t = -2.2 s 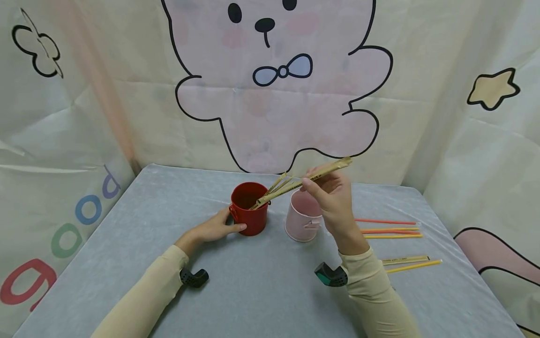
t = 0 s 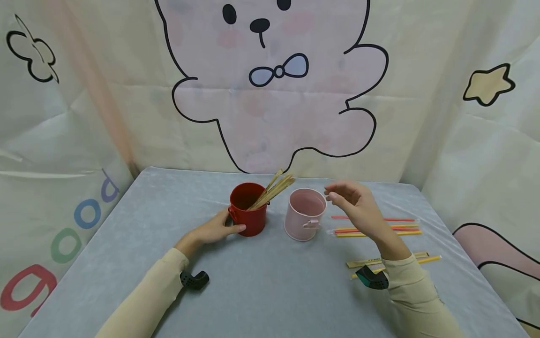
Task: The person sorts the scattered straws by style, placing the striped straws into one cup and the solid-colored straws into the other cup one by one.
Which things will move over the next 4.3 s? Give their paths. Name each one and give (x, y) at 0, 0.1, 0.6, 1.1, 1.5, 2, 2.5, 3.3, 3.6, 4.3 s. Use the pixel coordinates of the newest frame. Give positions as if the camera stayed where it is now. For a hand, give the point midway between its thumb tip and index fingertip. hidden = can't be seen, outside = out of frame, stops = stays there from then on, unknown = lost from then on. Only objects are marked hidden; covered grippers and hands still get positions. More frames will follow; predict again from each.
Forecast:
tan paper-wrapped straw: (382, 260) (382, 260) (382, 260) (382, 260) (382, 260) (369, 262) (375, 261) (380, 237) (377, 231) (352, 218)
right hand: (332, 193) (337, 198) (356, 223) (368, 238) (372, 256) (374, 263) (375, 261) (374, 233) (375, 228) (353, 204)

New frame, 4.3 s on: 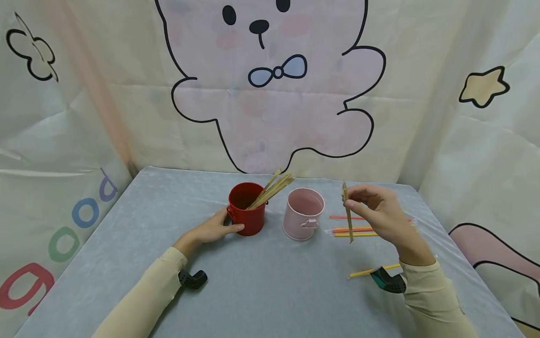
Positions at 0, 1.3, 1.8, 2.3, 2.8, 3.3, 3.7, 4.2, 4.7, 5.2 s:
tan paper-wrapped straw: (348, 212) (309, 188) (301, 182) (284, 187) (276, 191) (267, 198) stops
right hand: (350, 203) (326, 169) (326, 171) (304, 181) (291, 186) (272, 199) (271, 202) (273, 201) stops

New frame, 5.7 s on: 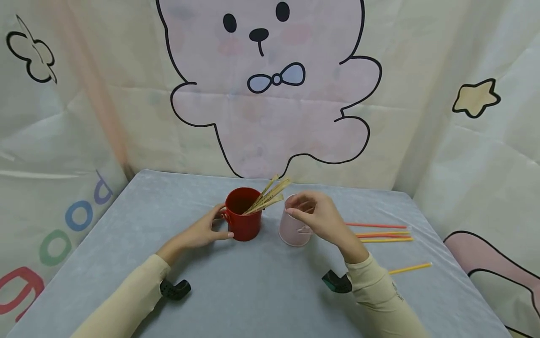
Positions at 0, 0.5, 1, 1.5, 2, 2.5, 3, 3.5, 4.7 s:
red plastic straw: (366, 225) (366, 225) (366, 225) (366, 225) (366, 225) (366, 225) (366, 225) (366, 224) (371, 194)
left hand: (235, 218) (215, 214) (210, 213) (243, 234) (270, 235) (288, 226) (292, 217) (297, 220) unknown
right hand: (292, 210) (315, 211) (335, 216) (355, 223) (356, 216) (355, 213) (356, 221) (357, 226) (375, 193)

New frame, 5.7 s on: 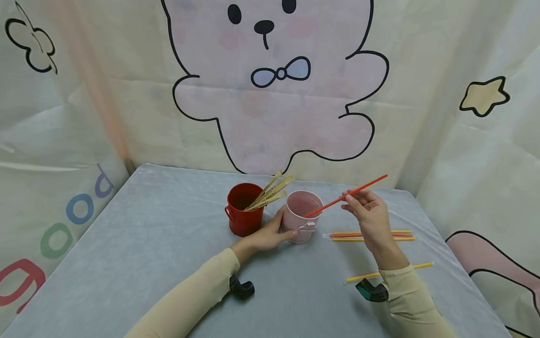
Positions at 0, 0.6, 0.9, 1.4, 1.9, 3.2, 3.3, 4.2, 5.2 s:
yellow plastic straw: (359, 233) (359, 233) (359, 233) (359, 233) (373, 235) (370, 229) (371, 229) (379, 207) (390, 193)
right hand: (352, 194) (356, 203) (357, 216) (366, 232) (368, 240) (369, 233) (369, 232) (378, 210) (400, 191)

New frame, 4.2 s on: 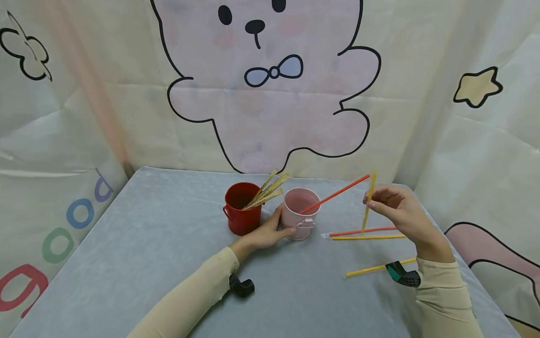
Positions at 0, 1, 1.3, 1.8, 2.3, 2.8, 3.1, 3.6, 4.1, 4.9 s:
yellow plastic straw: (370, 201) (381, 187) (362, 188) (340, 194) (335, 196) stops
red plastic straw: (370, 230) (370, 230) (370, 230) (370, 230) (370, 230) (370, 230) (370, 230) (368, 227) (367, 218) (354, 204)
right hand: (373, 204) (393, 185) (369, 188) (342, 196) (348, 201) (355, 222) (358, 230) (358, 232) (358, 224) (356, 206)

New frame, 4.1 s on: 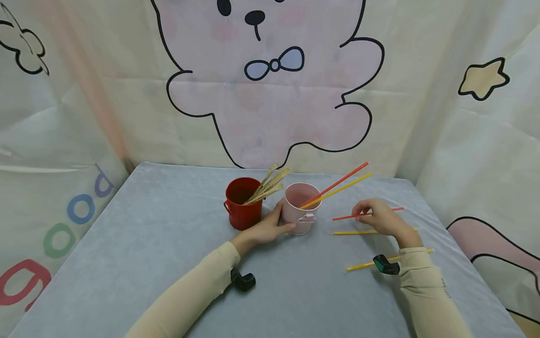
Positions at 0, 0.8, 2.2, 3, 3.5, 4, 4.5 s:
red plastic straw: (369, 214) (357, 200) (386, 182) (352, 186) (337, 193) stops
right hand: (360, 220) (358, 202) (401, 176) (367, 181) (349, 192) (351, 206) (353, 216)

